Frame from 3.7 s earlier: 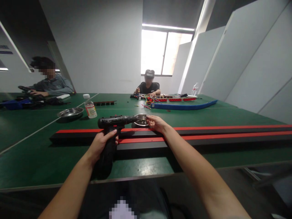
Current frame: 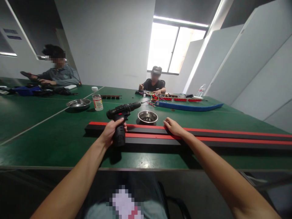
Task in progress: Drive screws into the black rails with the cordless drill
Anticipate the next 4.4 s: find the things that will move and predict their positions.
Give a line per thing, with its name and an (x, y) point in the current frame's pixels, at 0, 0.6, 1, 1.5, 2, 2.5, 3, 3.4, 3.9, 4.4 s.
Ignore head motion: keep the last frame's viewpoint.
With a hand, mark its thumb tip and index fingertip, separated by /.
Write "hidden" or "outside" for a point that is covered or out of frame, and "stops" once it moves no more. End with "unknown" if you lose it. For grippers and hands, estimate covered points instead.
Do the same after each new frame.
black cordless drill: (120, 120) (119, 121) (121, 121) (120, 121) (121, 122) (124, 126) (125, 127) (125, 127) (124, 126) (112, 110)
left hand: (125, 119)/(125, 123) (125, 120)/(125, 124) (127, 121)/(126, 124) (125, 121)/(125, 123) (127, 122)/(126, 124) (130, 126)/(129, 130) (130, 128)/(129, 131) (131, 128)/(129, 132) (130, 127)/(128, 129) (119, 115)/(117, 109)
right hand: (164, 122)/(165, 125) (152, 117)/(153, 117) (144, 119)/(145, 119) (145, 120)/(143, 119) (148, 117)/(148, 120) (165, 120)/(164, 125) (165, 120)/(164, 125) (165, 120)/(164, 126) (164, 120)/(163, 125) (160, 122)/(159, 127)

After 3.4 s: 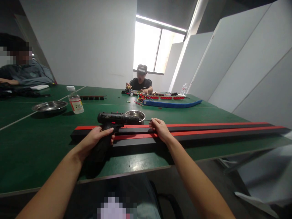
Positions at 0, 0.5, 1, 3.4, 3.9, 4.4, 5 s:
black cordless drill: (108, 130) (107, 128) (90, 111) (99, 121) (100, 122) (100, 125) (103, 127)
long black rail with red strip: (178, 127) (178, 127) (178, 127) (177, 127) (189, 129) stops
left hand: (115, 130)/(114, 134) (114, 129)/(112, 132) (98, 116)/(97, 109) (107, 123)/(106, 126) (110, 124)/(109, 127) (110, 125)/(109, 129) (112, 128)/(110, 132)
right hand: (151, 118)/(151, 124) (151, 118)/(150, 124) (147, 121)/(147, 126) (135, 134)/(140, 131) (142, 119)/(143, 120) unknown

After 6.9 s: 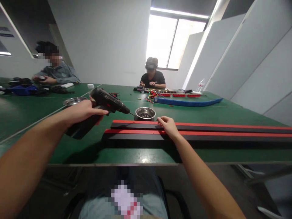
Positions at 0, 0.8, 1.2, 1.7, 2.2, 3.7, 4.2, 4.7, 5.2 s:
black cordless drill: (99, 106) (103, 96) (107, 94) (124, 93) (127, 92) (95, 111) (87, 126) (82, 133) (91, 136)
left hand: (109, 113)/(101, 118) (109, 102)/(105, 99) (112, 101)/(107, 101) (120, 100)/(116, 93) (125, 99)/(121, 92) (106, 111)/(104, 116) (93, 126)/(93, 127) (88, 133)/(88, 136) (96, 139)/(98, 142)

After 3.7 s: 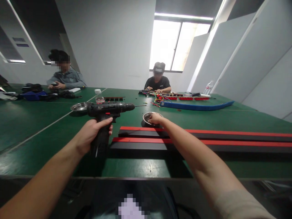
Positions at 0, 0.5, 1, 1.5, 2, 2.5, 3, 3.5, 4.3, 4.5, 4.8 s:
black cordless drill: (104, 120) (95, 135) (90, 143) (99, 147) (102, 151) (101, 152) (101, 152) (101, 152) (78, 128) (84, 123) (118, 109)
left hand: (115, 120)/(113, 125) (101, 135)/(101, 136) (96, 142)/(96, 145) (104, 149)/(106, 152) (107, 154)/(108, 160) (108, 155)/(108, 160) (108, 156)/(108, 158) (108, 157)/(108, 159) (93, 135)/(82, 140) (97, 131)/(85, 133) (115, 120)/(108, 108)

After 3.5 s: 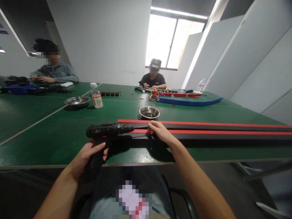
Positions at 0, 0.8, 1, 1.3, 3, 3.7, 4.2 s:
black cordless drill: (101, 141) (79, 116) (84, 112) (117, 99) (97, 122) (121, 124) (125, 127)
left hand: (107, 145)/(107, 148) (94, 122)/(83, 128) (98, 119)/(86, 122) (114, 110)/(107, 98) (110, 126)/(103, 134) (130, 123)/(128, 128) (135, 129)/(133, 131)

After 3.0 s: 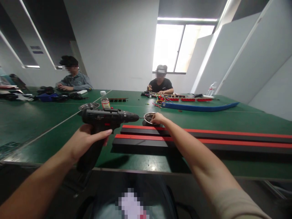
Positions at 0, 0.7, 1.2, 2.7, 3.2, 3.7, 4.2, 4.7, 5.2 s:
black cordless drill: (101, 128) (124, 130) (127, 133) (128, 119) (146, 110) (162, 106) (165, 107) (132, 107) (114, 110)
long black rail with red strip: (203, 145) (203, 145) (203, 145) (203, 145) (203, 145) (203, 145) (227, 149) (197, 148) (186, 147)
left hand: (112, 132)/(106, 139) (132, 130)/(131, 135) (137, 136)/(135, 137) (135, 129)/(136, 123) (151, 121)/(146, 121) (157, 117)/(155, 110) (157, 117)/(156, 112) (124, 115)/(123, 108) (123, 117)/(119, 117)

